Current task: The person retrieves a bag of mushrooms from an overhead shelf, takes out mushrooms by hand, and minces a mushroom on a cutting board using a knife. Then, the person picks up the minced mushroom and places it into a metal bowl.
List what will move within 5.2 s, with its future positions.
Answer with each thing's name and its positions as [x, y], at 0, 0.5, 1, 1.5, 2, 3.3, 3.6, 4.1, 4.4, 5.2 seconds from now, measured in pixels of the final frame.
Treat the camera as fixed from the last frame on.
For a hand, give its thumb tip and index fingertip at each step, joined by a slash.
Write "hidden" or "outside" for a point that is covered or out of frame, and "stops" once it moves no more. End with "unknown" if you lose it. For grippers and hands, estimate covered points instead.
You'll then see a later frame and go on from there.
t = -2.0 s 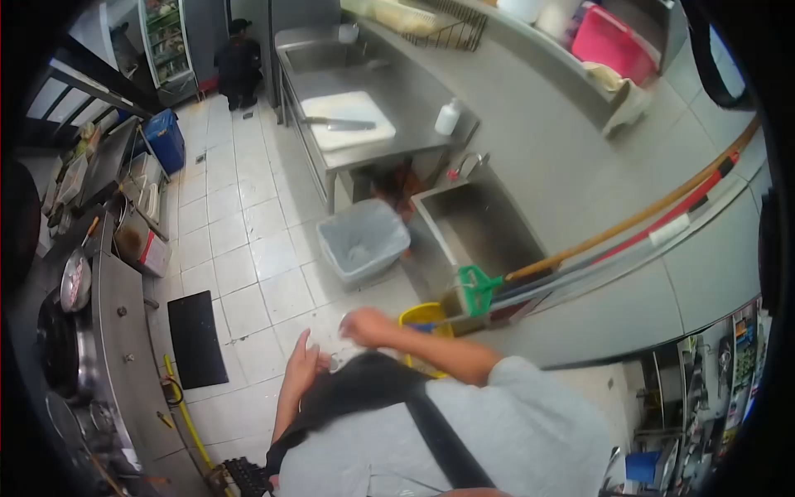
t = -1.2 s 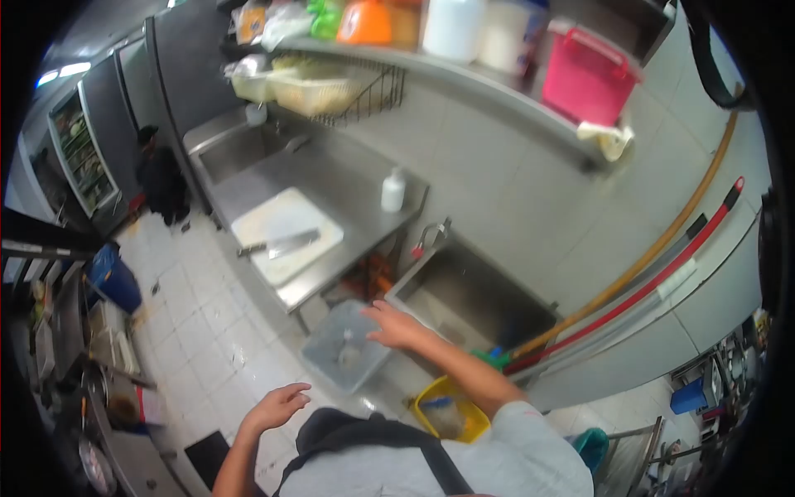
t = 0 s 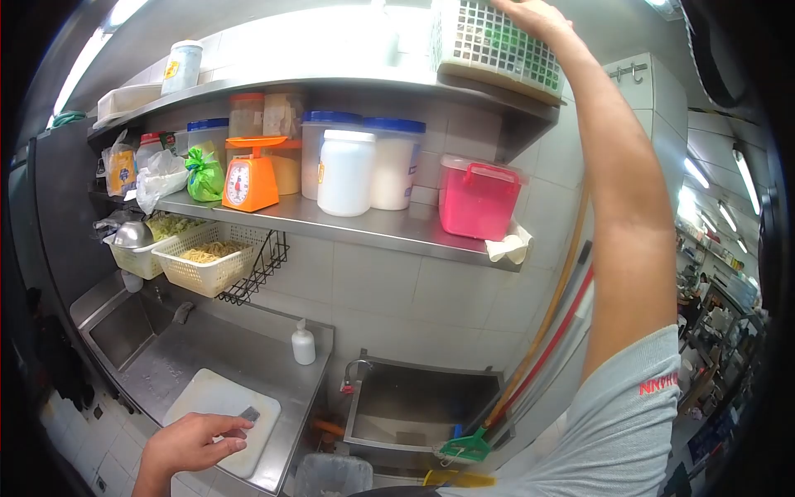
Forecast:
white plastic lattice basket: [499, 47] [499, 47] [499, 47] [499, 47] [500, 45] [514, 47] [516, 53] [524, 50] [525, 56] [529, 80]
brown cardboard sheet: [499, 82] [499, 82] [499, 82] [499, 82] [499, 82] [499, 82] [521, 103] [518, 84] hidden hidden
left hand: [246, 445]/[248, 429] [248, 437]/[251, 422] [251, 436]/[257, 420] [256, 444]/[258, 430] [258, 439]/[262, 428] [484, 105]/[487, 81] [492, 92]/[490, 86] [485, 68]/[479, 63] unknown
right hand: outside/[515, 3] outside outside outside outside/[528, 11] [544, 9]/[561, 19] [560, 18]/[574, 26] outside/[578, 5] unknown

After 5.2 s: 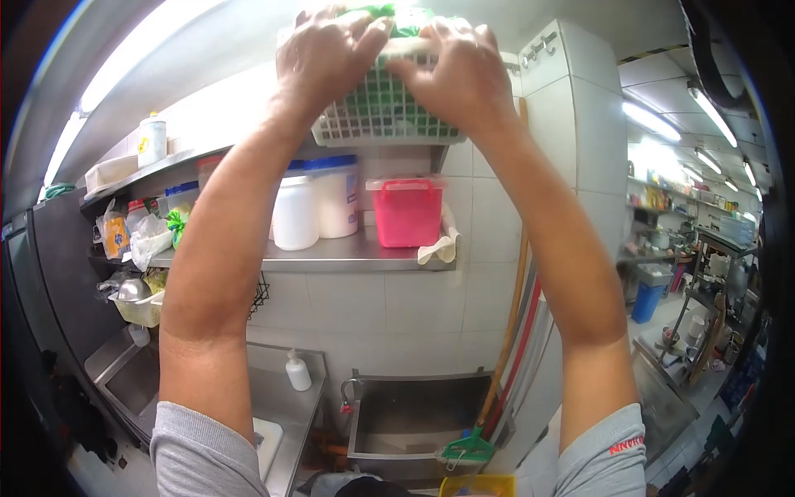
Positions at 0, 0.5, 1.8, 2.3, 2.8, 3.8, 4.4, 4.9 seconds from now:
left hand: [383, 30]/[377, 15] [376, 48]/[362, 44] unknown
right hand: [404, 53]/[429, 25] [472, 15]/[481, 15] unknown

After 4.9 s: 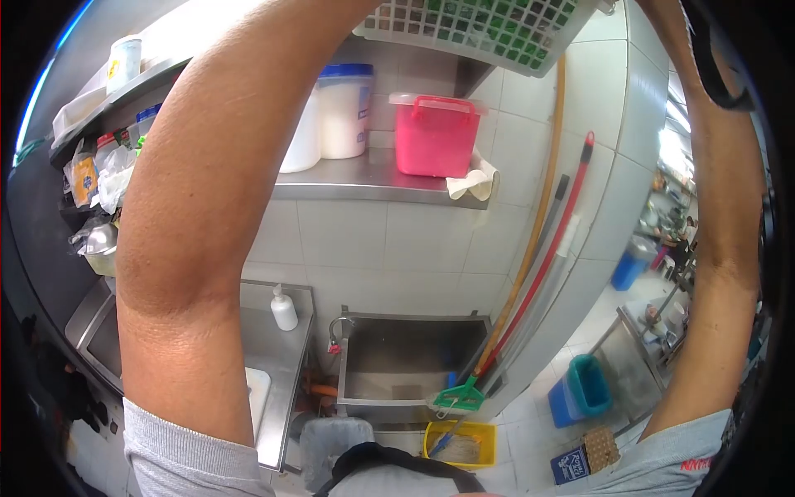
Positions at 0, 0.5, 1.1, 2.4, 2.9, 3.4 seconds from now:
white plastic lattice basket: hidden [485, 19] [459, 24] outside [436, 1] outside

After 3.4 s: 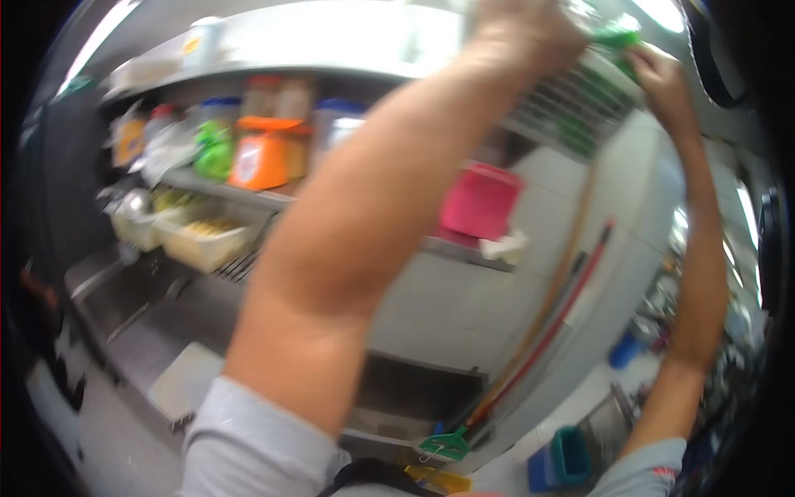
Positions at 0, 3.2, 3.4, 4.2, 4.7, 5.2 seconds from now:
green and clear bag of mushrooms: [611, 37] hidden hidden [421, 377] [363, 418] [236, 421]

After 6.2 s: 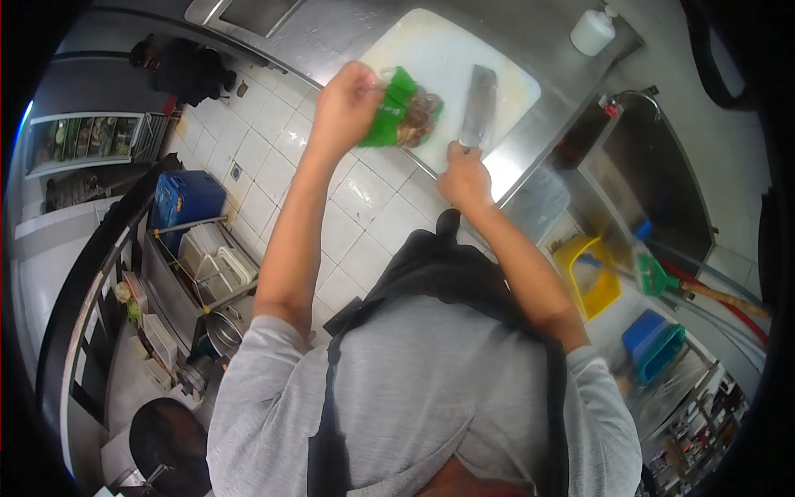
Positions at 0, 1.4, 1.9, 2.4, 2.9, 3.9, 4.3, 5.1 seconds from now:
green and clear bag of mushrooms: [400, 112] [444, 101] [447, 105] [446, 98] [434, 108] [408, 121] [411, 127] [426, 145]
cleaver knife with dark handle: [475, 118] [458, 89] [456, 91] [495, 133] [482, 106] stops
left hand: [372, 91]/[368, 84] [458, 61]/[447, 55] [459, 65]/[447, 60] [438, 44]/[432, 46] [448, 58]/[446, 59] [420, 99]/[403, 94] [394, 112]/[392, 102] [395, 128]/[445, 132]
right hand: [445, 171]/[453, 150] [483, 142]/[478, 120] [476, 154]/[473, 129] [502, 196]/[516, 168] [452, 115]/[454, 89] [421, 127]/[414, 114] [420, 143]/[412, 141] [447, 184]/[435, 175]

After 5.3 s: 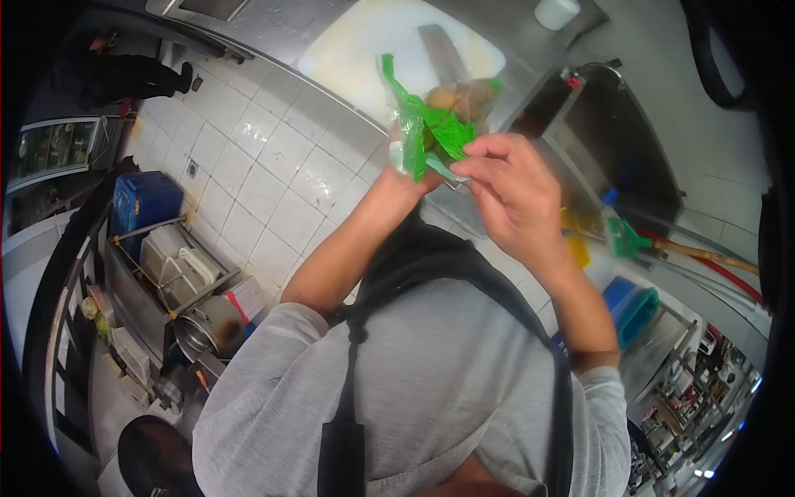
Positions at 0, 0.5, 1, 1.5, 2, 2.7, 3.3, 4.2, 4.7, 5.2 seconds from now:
green and clear bag of mushrooms: [437, 122] [571, 271] [615, 358] [619, 293] [625, 277] [625, 261] [622, 272] [624, 299] [652, 324] [657, 331]
brown mushroom: hidden hidden hidden hidden [654, 330] [690, 371] hidden hidden hidden hidden
left hand: [414, 89]/[459, 96] [561, 207]/[586, 199] [612, 277]/[635, 283] [631, 265]/[647, 279] [646, 247]/[659, 256] [648, 234]/[656, 246] [643, 246]/[652, 254] [642, 242]/[661, 271] [645, 309]/[660, 251] [647, 301]/[664, 261]
right hand: [473, 181]/[464, 169] [578, 356]/[616, 325] [618, 425]/[625, 426] [627, 329]/[637, 316] [648, 337]/[662, 333] [705, 378]/[706, 355] [635, 350]/[644, 328] [621, 389]/[631, 366] [644, 370]/[657, 349] [661, 346]/[675, 320]

